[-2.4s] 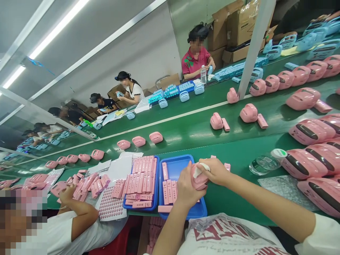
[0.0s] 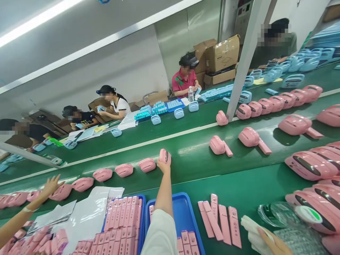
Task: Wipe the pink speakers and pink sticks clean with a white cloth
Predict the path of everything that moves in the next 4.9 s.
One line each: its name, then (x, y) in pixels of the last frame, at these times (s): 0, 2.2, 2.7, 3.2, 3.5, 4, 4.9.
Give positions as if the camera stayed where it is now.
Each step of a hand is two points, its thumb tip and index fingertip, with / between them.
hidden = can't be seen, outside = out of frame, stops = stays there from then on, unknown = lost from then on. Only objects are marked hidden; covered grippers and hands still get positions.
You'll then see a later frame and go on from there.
white cloth: (256, 234) hidden hidden (287, 206) (254, 223) outside hidden
pink speaker with handle: (165, 157) (179, 177) stops
pink speaker with handle: (147, 165) (164, 204) outside outside outside outside outside
clear plastic bottle: (287, 215) hidden hidden (280, 224) (280, 214) stops
left hand: (169, 158)/(161, 158) (154, 198)/(155, 195) outside unknown

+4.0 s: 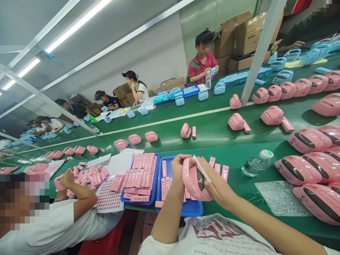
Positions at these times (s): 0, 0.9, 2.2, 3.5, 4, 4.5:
white cloth: (201, 169) hidden (201, 165) hidden (228, 179) (231, 187)
pink speaker with handle: (197, 179) (203, 172) (205, 177) (198, 163) (172, 137) (172, 136)
left hand: (196, 161)/(190, 158) (187, 160)/(185, 155) (201, 179)/(202, 170) (193, 164)/(195, 163) (175, 139)/(170, 137) unknown
right hand: (204, 188)/(197, 164) (211, 169)/(203, 166) (204, 165)/(193, 163) (209, 153)/(202, 158) (226, 177)/(225, 179) (227, 185)/(224, 184)

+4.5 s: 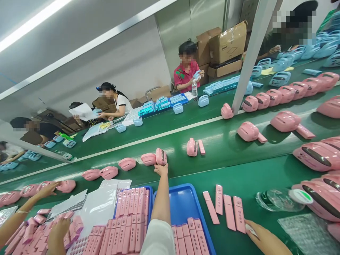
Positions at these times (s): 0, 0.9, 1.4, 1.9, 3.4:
white cloth: (251, 230) hidden hidden (290, 196) hidden
pink speaker with handle: (149, 159) (149, 159) (153, 159) (172, 200) outside
pink stick: (211, 207) (171, 157) (178, 161) stops

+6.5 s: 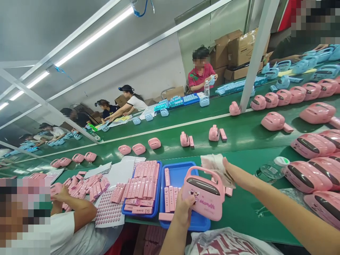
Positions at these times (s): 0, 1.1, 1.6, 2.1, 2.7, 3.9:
white cloth: (215, 167) (201, 199) (245, 180) (212, 162) (215, 172) (215, 167)
pink speaker with handle: (203, 194) hidden (204, 179) (216, 180) (204, 163) (217, 185)
right hand: (216, 157)/(210, 174) (210, 205)/(194, 190) (243, 182)/(224, 168) (227, 163)/(211, 155) (211, 196)/(202, 185) (217, 160)/(224, 173)

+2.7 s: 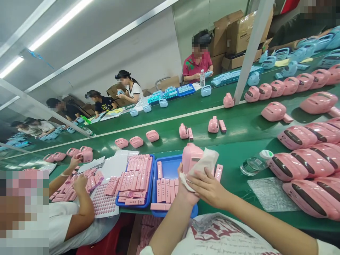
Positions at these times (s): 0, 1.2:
pink speaker with handle: (192, 159) (204, 179)
left hand: (184, 163)/(203, 166) (209, 190)/(193, 163)
right hand: (197, 191)/(188, 181) (204, 156)/(211, 167)

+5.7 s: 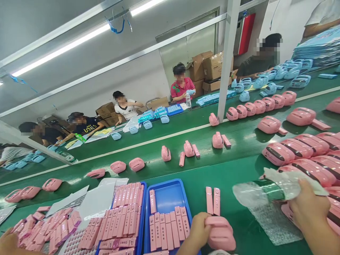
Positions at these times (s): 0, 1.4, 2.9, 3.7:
white cloth: (295, 182) (193, 206) (202, 178) (184, 198)
pink speaker with handle: (220, 233) outside (193, 227) (179, 191)
clear plastic bottle: (266, 191) (253, 184) stops
left hand: (205, 224)/(211, 217) (171, 200)/(171, 203) (194, 233)/(187, 214) (176, 196)/(184, 195)
right hand: (295, 173)/(298, 173) (195, 237)/(177, 220) (198, 176)/(192, 186) (185, 217)/(176, 204)

